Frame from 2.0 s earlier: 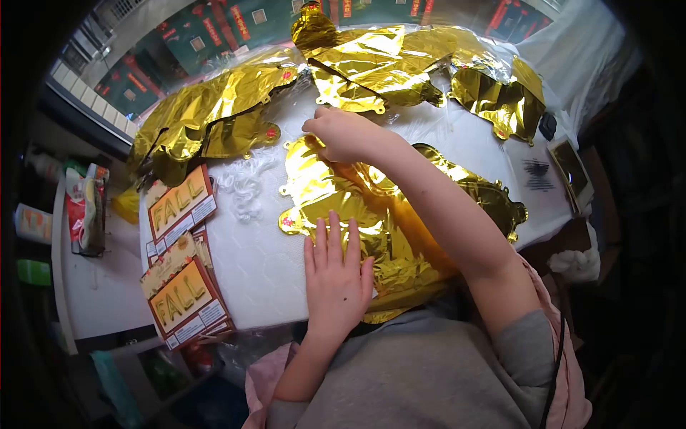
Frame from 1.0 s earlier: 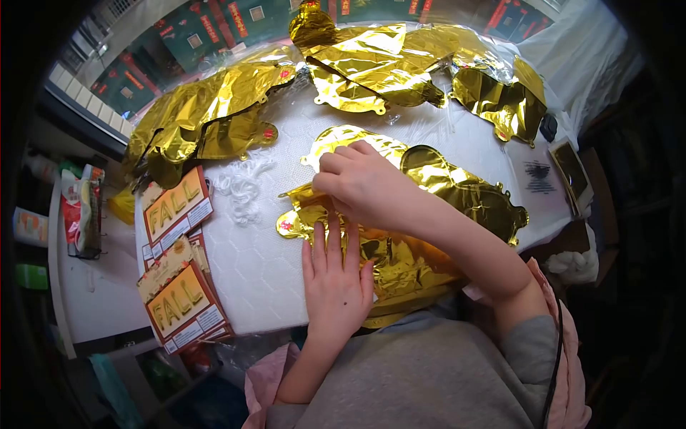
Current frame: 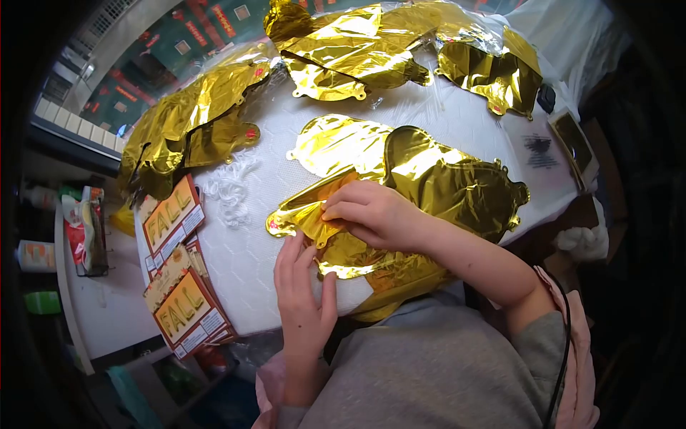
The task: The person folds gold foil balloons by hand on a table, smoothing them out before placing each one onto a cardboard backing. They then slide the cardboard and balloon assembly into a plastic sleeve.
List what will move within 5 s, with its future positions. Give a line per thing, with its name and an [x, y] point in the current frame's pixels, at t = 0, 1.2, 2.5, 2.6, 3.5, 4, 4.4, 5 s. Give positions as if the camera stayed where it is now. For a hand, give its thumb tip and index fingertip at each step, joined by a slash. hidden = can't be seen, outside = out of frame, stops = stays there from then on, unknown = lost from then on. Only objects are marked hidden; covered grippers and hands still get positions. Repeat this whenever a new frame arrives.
gold foil letter balloon: [418, 204] [410, 202] [415, 203] [414, 204] [434, 187] [411, 215] [416, 213] [416, 213]
left hand: [332, 274]/[316, 248] [325, 281]/[322, 274] [322, 244]/[307, 203] [322, 244]/[306, 203] [351, 236]/[334, 194] [350, 243]/[333, 200] [348, 243]/[331, 200] unknown
right hand: [340, 226]/[328, 216] [352, 265]/[337, 235] [340, 238]/[334, 192] [345, 232]/[339, 188] [369, 209]/[354, 168] [417, 157]/[410, 123] [442, 136]/[430, 122] [455, 143]/[445, 133]

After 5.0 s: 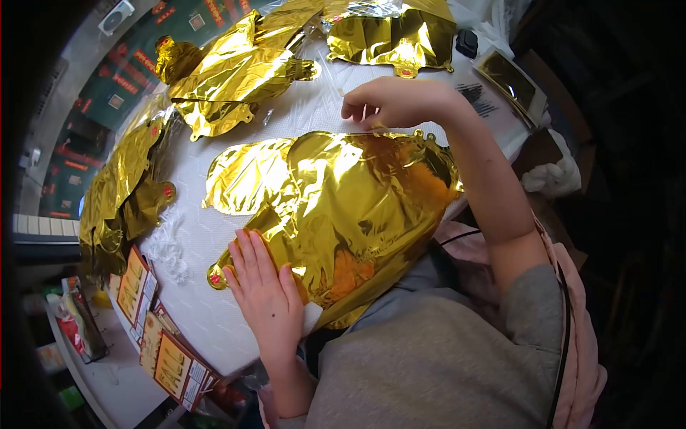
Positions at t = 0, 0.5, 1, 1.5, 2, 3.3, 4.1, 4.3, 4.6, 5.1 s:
gold foil letter balloon: [343, 214] [336, 219] [334, 213] [334, 213] [336, 217] [342, 229] stops
right hand: [362, 128]/[350, 121] [327, 149]/[325, 119] [330, 154]/[329, 138] [324, 157]/[319, 138] [333, 165]/[330, 138] [358, 206]/[346, 191] [361, 203]/[347, 191] [363, 201]/[349, 190] stops

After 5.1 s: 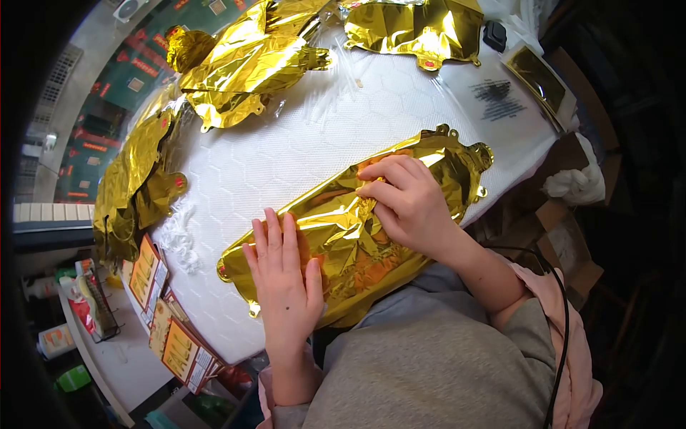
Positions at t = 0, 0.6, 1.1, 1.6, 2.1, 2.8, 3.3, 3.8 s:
gold foil letter balloon: [354, 227] [360, 221] [362, 221] [359, 220] [357, 225] [370, 215] [371, 211] [373, 207]
left hand: [308, 261]/[286, 215] [329, 251]/[299, 207] unknown
right hand: [380, 197]/[367, 191] [382, 196]/[371, 191] [398, 176]/[391, 153] [375, 198]/[377, 145] [345, 238]/[340, 181] [462, 209]/[464, 182] [461, 191]/[460, 170] [441, 212]/[438, 186]

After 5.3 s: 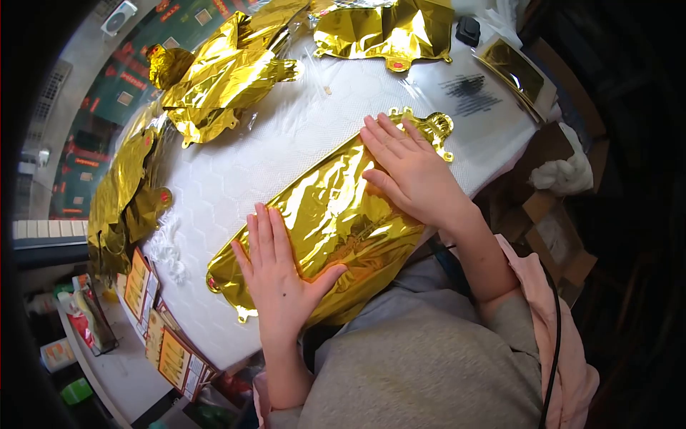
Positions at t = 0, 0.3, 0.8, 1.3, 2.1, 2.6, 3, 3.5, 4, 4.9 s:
gold foil letter balloon: [341, 214] [338, 216] [337, 223] [308, 220] [306, 217] [307, 219] [304, 220] [307, 215] [326, 208] [340, 198]
right hand: [369, 171]/[363, 131] [408, 269]/[383, 269] [379, 284]/[368, 282] [318, 232]/[320, 223] [322, 227]/[319, 219] [319, 228]/[318, 220] [319, 229]/[321, 220] [318, 229]/[320, 217] [388, 185]/[389, 175] [307, 295]/[293, 228]

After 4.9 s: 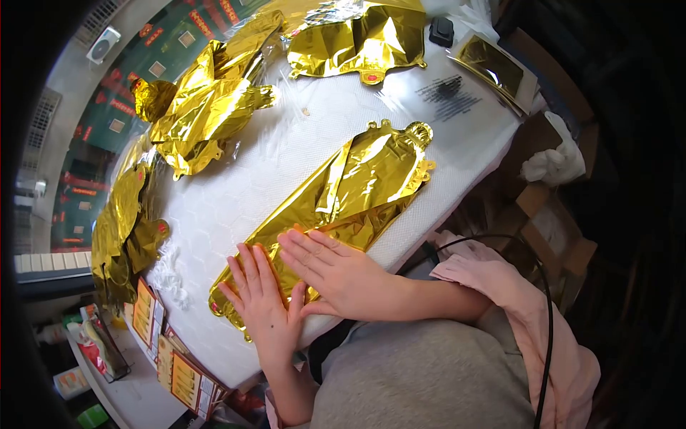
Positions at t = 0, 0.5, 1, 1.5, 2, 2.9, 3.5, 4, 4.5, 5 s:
gold foil letter balloon: [327, 217] [322, 222] [333, 209] [342, 198] [341, 194] [346, 196] [344, 196] [327, 217] [330, 220] [326, 226]
left hand: [296, 282]/[255, 246] [300, 283]/[255, 245] [294, 283]/[256, 246] [304, 287]/[254, 246] [299, 306]/[245, 271] [291, 280]/[246, 249] [313, 283]/[268, 238] [313, 283]/[264, 238] [317, 281]/[267, 236] [278, 283]/[251, 241]
right hand: [303, 312]/[284, 251] [368, 231]/[378, 161] [278, 284]/[261, 229] [296, 275]/[281, 216] [297, 278]/[281, 221] [297, 276]/[283, 221] [298, 275]/[283, 221] [350, 276]/[336, 221] [374, 269]/[365, 217] [381, 266]/[370, 218]

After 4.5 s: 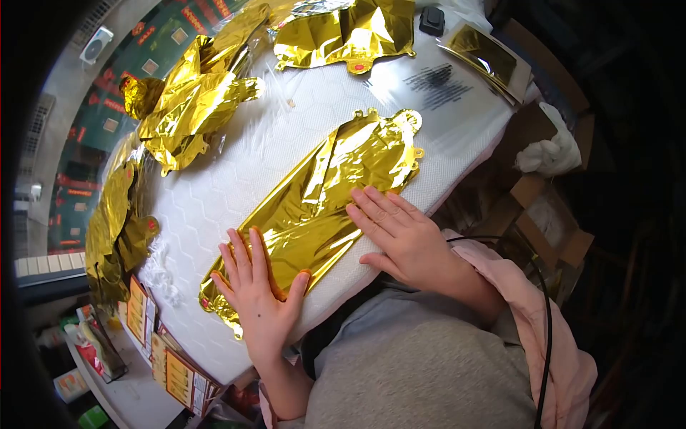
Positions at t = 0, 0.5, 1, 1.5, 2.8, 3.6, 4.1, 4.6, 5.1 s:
gold foil letter balloon: [316, 212] [312, 218] [306, 221] [320, 205] [317, 209] [320, 202] [318, 207] [309, 213] [310, 217]
left hand: [304, 275]/[253, 230] [266, 277]/[237, 235] [196, 320]/[166, 286] [295, 258]/[262, 204] [304, 255]/[271, 206] [304, 256]/[271, 206] [286, 264]/[247, 208] [370, 264]/[339, 217] [306, 268]/[251, 225]
right hand: [362, 261]/[351, 209] [370, 258]/[357, 209] [369, 239]/[357, 202] [345, 280]/[323, 235] [390, 201]/[384, 170] [333, 284]/[315, 233] [369, 241]/[364, 188] [371, 236]/[362, 188] [372, 231]/[361, 188]

